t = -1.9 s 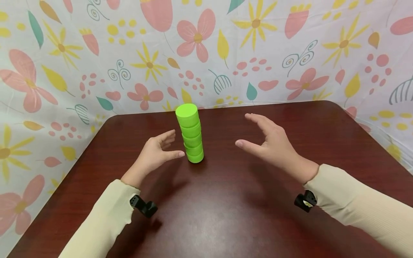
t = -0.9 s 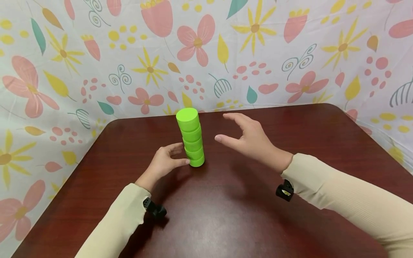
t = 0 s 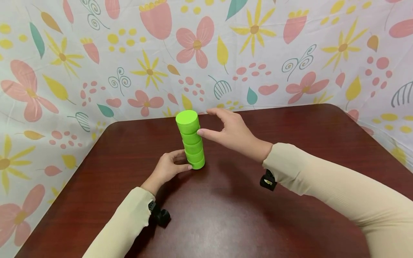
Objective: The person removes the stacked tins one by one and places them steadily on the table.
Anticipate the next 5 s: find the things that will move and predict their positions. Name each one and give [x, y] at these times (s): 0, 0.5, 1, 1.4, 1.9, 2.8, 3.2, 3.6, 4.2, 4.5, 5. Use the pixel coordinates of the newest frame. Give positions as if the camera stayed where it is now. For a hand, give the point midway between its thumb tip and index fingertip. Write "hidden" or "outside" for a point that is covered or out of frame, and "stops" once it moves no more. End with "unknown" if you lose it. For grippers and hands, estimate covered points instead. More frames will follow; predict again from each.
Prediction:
round lime green tin: [188, 122] [188, 122] [187, 123] [188, 123] [187, 123] [188, 123] [188, 122] [194, 114] [209, 115] [213, 120] [215, 133]
right hand: [209, 122] [202, 121] [199, 121] [197, 121] [195, 121] [195, 121] [196, 119] [201, 113] [215, 114] [219, 119] [222, 132]

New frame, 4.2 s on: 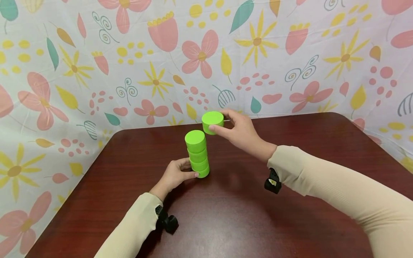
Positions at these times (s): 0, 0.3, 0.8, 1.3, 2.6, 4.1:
round lime green tin: [213, 123] [217, 128] [219, 141] [219, 152] [222, 165] [224, 167]
right hand: [218, 122] [223, 127] [226, 140] [226, 151] [230, 164] [232, 168]

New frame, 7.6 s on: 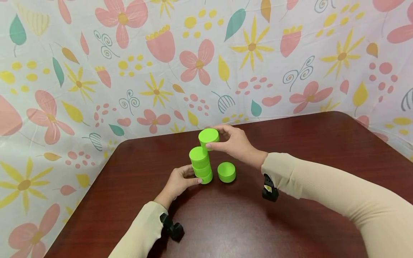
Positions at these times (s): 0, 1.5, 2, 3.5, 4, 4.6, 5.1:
round lime green tin: [209, 139] [234, 146] [241, 153] [245, 165] [246, 168] stops
right hand: [214, 137] [242, 145] [248, 151] [252, 164] [253, 167] stops

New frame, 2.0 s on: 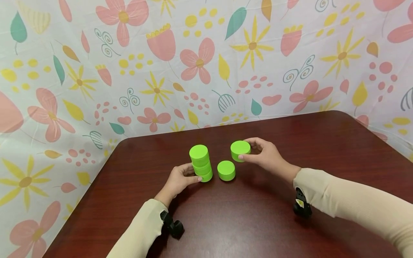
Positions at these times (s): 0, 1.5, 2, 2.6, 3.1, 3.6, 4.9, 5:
round lime green tin: [241, 151] [245, 163] [245, 166] [245, 167] stops
right hand: [248, 150] [252, 163] [253, 166] [252, 166] [254, 167] [254, 158] [209, 150] [209, 151]

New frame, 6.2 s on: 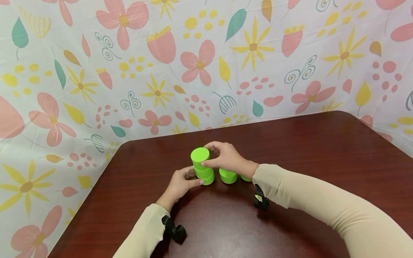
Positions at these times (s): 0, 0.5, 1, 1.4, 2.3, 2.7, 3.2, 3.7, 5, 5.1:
round lime green tin: [200, 158] [203, 150] [213, 145] [223, 143] [242, 147] [250, 150] [255, 153] [262, 157] [265, 165] [265, 166]
right hand: [209, 156] [213, 149] [222, 144] [233, 142] [251, 146] [259, 150] [265, 153] [273, 157] [277, 165] [277, 166]

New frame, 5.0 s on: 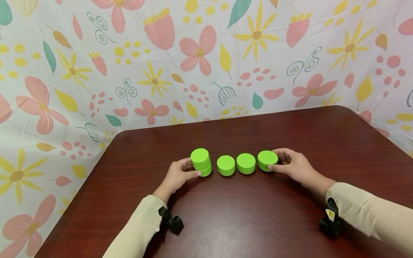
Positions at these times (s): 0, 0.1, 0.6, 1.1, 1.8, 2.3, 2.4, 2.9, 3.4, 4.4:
right hand: [276, 160] [276, 160] [276, 162] [272, 147] [226, 140] [212, 148] [211, 150] [208, 156] stops

